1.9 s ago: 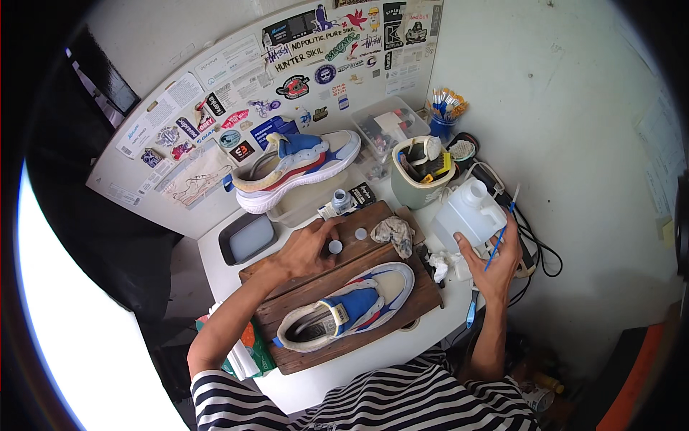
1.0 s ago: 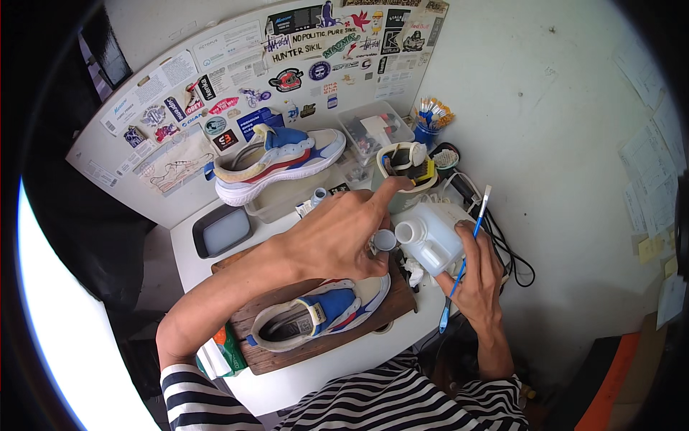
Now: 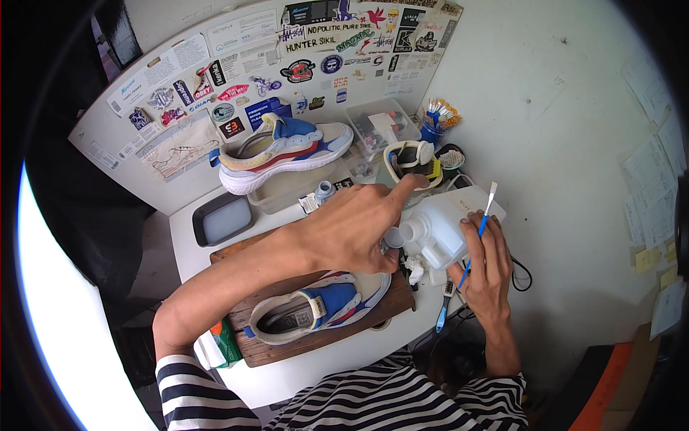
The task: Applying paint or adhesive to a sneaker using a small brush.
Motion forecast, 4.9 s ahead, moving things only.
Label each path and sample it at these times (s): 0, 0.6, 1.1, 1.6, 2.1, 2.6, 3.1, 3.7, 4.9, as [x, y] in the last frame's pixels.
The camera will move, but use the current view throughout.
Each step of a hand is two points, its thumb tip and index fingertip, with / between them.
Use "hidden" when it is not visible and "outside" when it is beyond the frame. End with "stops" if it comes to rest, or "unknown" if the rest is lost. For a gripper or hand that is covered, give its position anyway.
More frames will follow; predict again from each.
translucent white plastic jug: [448, 224] [453, 223] [457, 221] [459, 220] [460, 219] [463, 217] [461, 220] [458, 223] [433, 214]
thin blue paintbrush: [479, 234] [482, 233] [484, 233] [484, 232] [487, 232] [487, 232] [487, 232] [486, 231] [461, 232]
small round paint cup: [394, 237] [397, 237] [399, 236] [400, 236] [401, 236] [403, 236] [403, 236] [403, 235] [325, 241]
left hand: [385, 255]/[416, 184] [388, 255]/[419, 183] [391, 254]/[423, 181] [393, 253]/[424, 183] [393, 255]/[425, 182] [394, 256]/[427, 183] [397, 256]/[429, 183] [399, 252]/[425, 181] [319, 257]/[333, 207]
right hand: [454, 252]/[467, 221] [456, 249]/[467, 221] [458, 247]/[469, 221] [462, 245]/[471, 221] stops

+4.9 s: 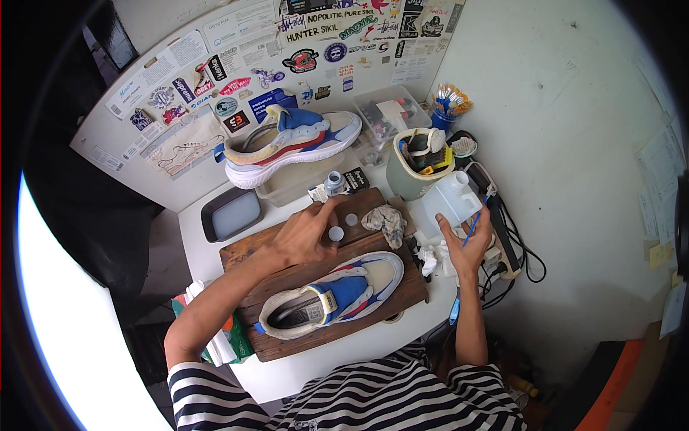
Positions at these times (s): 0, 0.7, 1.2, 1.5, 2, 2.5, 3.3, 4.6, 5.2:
thin blue paintbrush: [475, 222] [477, 220] [511, 247] [517, 268] [489, 282] [381, 207] [338, 210] [335, 214] [345, 216]
left hand: [330, 249]/[343, 198] [345, 245]/[362, 205] [379, 225]/[393, 222] [377, 223]/[390, 222] [376, 226]/[396, 203] [259, 275]/[250, 241] [256, 293]/[243, 268] stops
right hand: [439, 219]/[469, 199] [440, 223]/[478, 198] [472, 246]/[518, 220] [482, 266]/[520, 237] [473, 277]/[480, 244] [368, 217]/[365, 210] [335, 223]/[337, 221] [334, 227]/[336, 223] [339, 228]/[341, 224]

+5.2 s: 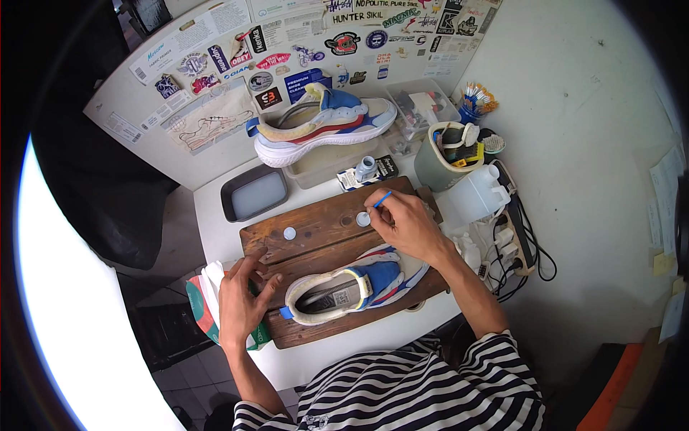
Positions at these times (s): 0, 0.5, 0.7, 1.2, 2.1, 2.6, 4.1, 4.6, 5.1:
thin blue paintbrush: [380, 201] [380, 202] [391, 198] [510, 246] [523, 264] [524, 276] [543, 277] [477, 239] [428, 208]
crumpled white tissue: [464, 245] [464, 245] [464, 245] [464, 245] [483, 246] [495, 250] [452, 287] [303, 221] [305, 231]
left hand: [278, 279]/[264, 253] [277, 279]/[263, 253] [272, 281]/[258, 253] [429, 322]/[430, 297] [465, 253]/[468, 248] [479, 269]/[470, 242] [438, 312]/[431, 282] [295, 236]/[295, 219] [298, 254]/[293, 229]
right hand: [373, 213]/[376, 209] [373, 212]/[374, 205] [382, 207]/[383, 199] [511, 244]/[505, 239] [528, 265]/[524, 259] [522, 274]/[523, 269] [545, 278]/[544, 271] [474, 241]/[476, 232] [421, 213]/[418, 207]

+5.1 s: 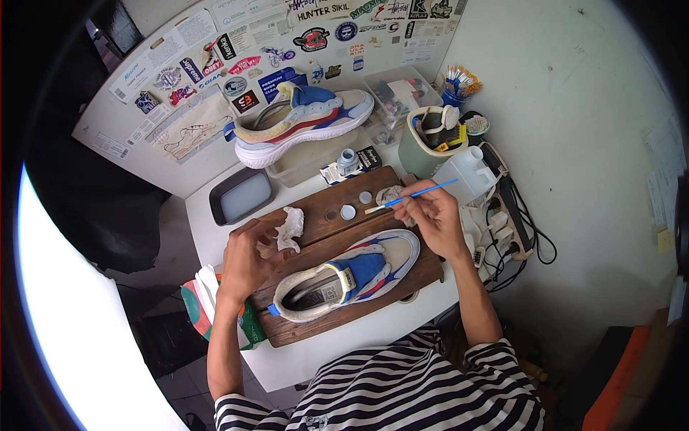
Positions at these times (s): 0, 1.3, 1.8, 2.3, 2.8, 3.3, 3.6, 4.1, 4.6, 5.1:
thin blue paintbrush: [411, 196] [375, 188] [401, 186] [373, 185] [363, 184] [427, 191] [446, 231] [427, 252] [429, 243] [423, 253]
blue, red and cream sneaker: [347, 276] [347, 276] [359, 274] [363, 292] [359, 290] [378, 283] [383, 279] stops
left hand: [285, 253]/[279, 228] [313, 302]/[309, 283] [322, 302]/[322, 286] [320, 298]/[335, 291] [318, 291]/[331, 284] [337, 283]/[351, 281] stops
right hand: [404, 202]/[401, 196] [369, 196]/[369, 192] [395, 188]/[393, 185] [368, 195]/[370, 187] [358, 197]/[359, 189] [422, 194]/[418, 189] [440, 231]/[442, 225] [410, 258]/[414, 249] [416, 248]/[421, 240] [406, 259]/[411, 251]

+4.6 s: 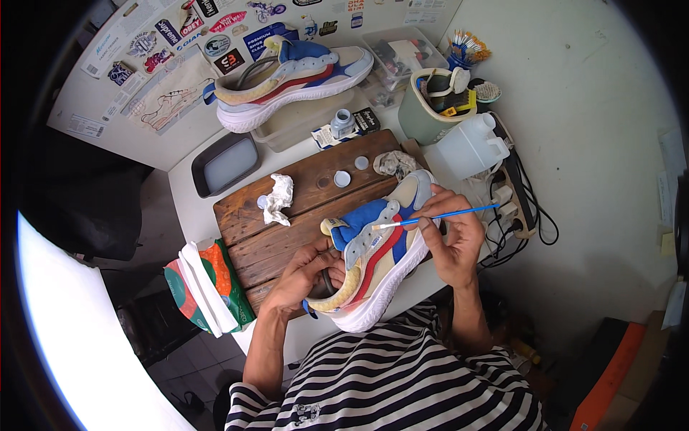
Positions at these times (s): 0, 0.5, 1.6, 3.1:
left hand: [334, 254]/[347, 251] [334, 254]/[348, 250] [331, 254]/[345, 245] [349, 264]/[352, 241]
right hand: [420, 221]/[426, 213] [408, 233]/[414, 225] [411, 228]/[417, 223] [412, 220]/[413, 214]

